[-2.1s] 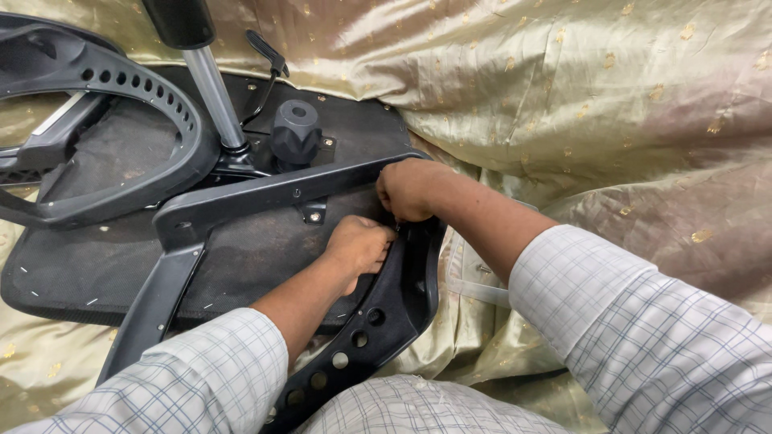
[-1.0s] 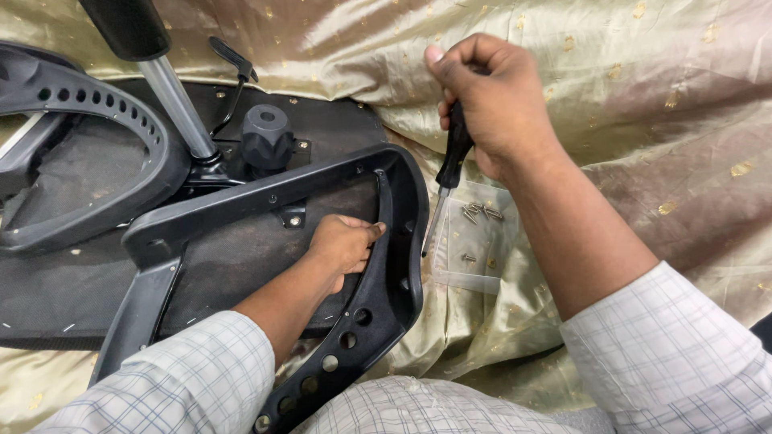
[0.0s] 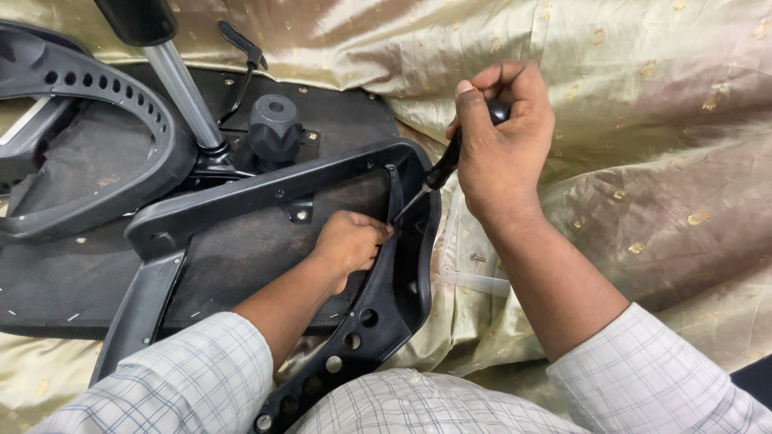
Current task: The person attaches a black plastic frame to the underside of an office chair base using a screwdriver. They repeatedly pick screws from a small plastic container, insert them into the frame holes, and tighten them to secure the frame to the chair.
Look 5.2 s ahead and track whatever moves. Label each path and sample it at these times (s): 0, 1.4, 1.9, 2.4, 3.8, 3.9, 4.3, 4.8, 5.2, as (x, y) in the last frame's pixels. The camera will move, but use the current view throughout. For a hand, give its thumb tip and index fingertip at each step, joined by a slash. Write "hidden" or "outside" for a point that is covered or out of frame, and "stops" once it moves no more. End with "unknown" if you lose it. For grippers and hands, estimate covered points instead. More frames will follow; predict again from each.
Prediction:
black-handled screwdriver: (444, 168) (404, 162) (409, 171) (415, 171) (425, 173) (415, 164) (406, 176) (408, 169) (410, 175)
right hand: (465, 85)/(478, 82) (419, 114)/(417, 87) (418, 136)/(432, 123) (411, 139)/(429, 114) (422, 144)/(438, 110) (426, 139)/(427, 99) (406, 156)/(424, 134) (418, 142)/(436, 116) (404, 144)/(435, 121)

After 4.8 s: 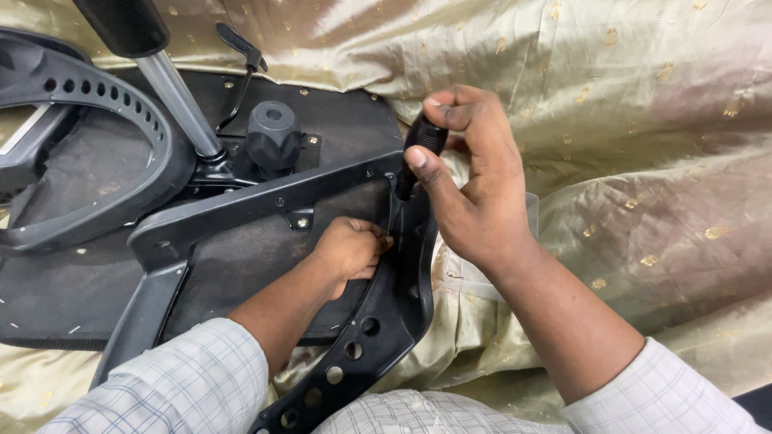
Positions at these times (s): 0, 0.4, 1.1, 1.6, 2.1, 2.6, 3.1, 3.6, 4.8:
right hand: (418, 152)/(437, 126) (403, 154)/(436, 130) (411, 157)/(416, 115) (420, 163)/(401, 106) (415, 164)/(411, 106) (409, 165)/(404, 97) (402, 165)/(409, 96) (417, 152)/(421, 103) (408, 162)/(415, 107)

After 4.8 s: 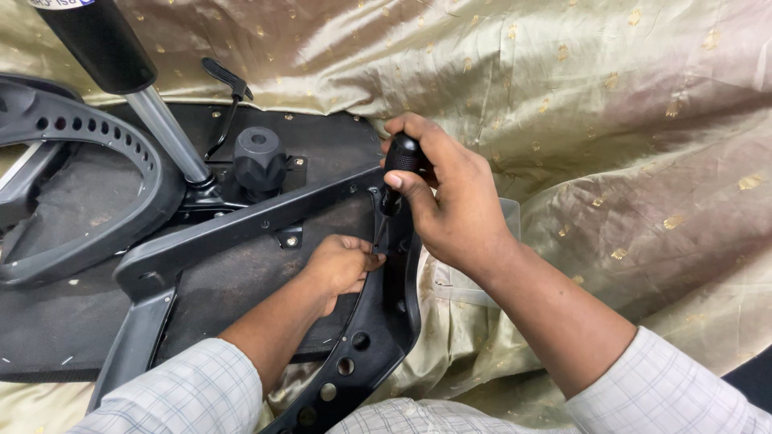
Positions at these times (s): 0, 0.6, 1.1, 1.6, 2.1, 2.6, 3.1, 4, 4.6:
black-handled screwdriver: (392, 195) (386, 198) (386, 195) (390, 196) (392, 203) (399, 198) (429, 153) (533, 298) hidden
black plastic frame with perforated strip: (382, 309) (382, 309) (380, 308) (379, 307) (381, 307) (375, 305) (375, 304) (370, 314) (365, 308)
right hand: (390, 179)/(393, 127) (380, 185)/(384, 128) (380, 178)/(393, 119) (385, 180)/(400, 132) (384, 198)/(390, 148) (394, 191)/(403, 142) (439, 109)/(464, 63) (494, 217)/(497, 233) (440, 279)/(445, 273)

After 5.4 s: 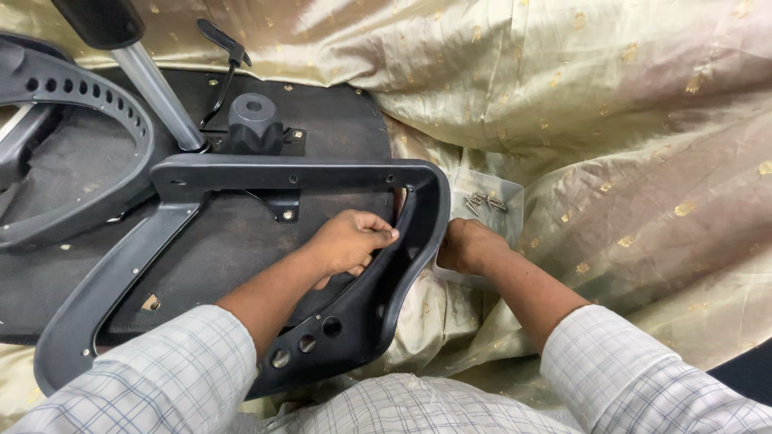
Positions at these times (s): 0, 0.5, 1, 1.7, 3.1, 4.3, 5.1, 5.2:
small metal screw: hidden hidden hidden hidden (383, 165) (386, 192) stops
left hand: (398, 233)/(397, 242) (403, 227)/(401, 218) (404, 211)/(404, 207) (395, 213)/(390, 201) (391, 193)/(395, 200) (384, 193)/(391, 199) (381, 199)/(388, 199) (381, 200)/(389, 200)
right hand: (442, 255)/(448, 250) (441, 263)/(444, 254) (441, 259)/(443, 254) (451, 248)/(455, 242) (388, 167)/(390, 160) (395, 193)/(388, 192) stops

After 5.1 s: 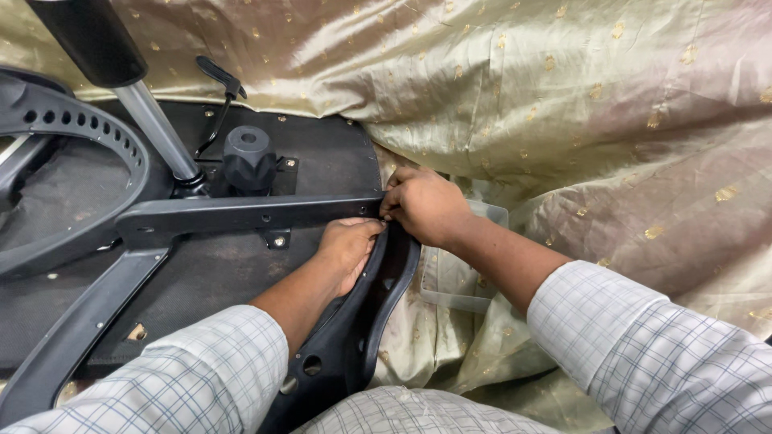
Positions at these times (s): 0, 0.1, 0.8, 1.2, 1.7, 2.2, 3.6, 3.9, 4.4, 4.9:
black-handled screwdriver: hidden hidden hidden hidden hidden (475, 218) (436, 169) stops
right hand: (394, 217)/(387, 217) (393, 217)/(387, 217) (408, 216)/(394, 217) (405, 220)/(392, 222) (406, 222)/(386, 223) (431, 167)/(432, 156) (453, 148)/(473, 114) stops

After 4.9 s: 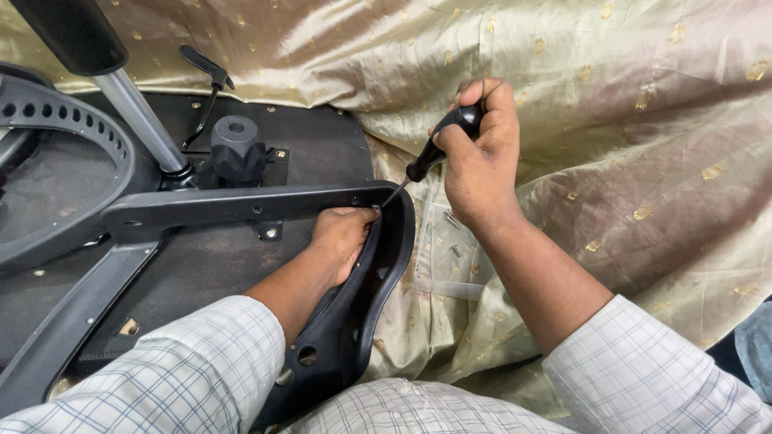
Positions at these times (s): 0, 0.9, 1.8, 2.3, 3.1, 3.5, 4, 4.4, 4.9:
black-handled screwdriver: (427, 158) (448, 162) (449, 164) (450, 164) (409, 159) (391, 156) (401, 175) (405, 163) (427, 125)
right hand: (443, 136)/(462, 100) (471, 120)/(505, 104) (482, 121)/(514, 109) (480, 122)/(511, 107) (416, 125)/(415, 90) (398, 122)/(393, 108) (398, 179)/(389, 164) (420, 169)/(422, 154) (427, 108)/(425, 100)

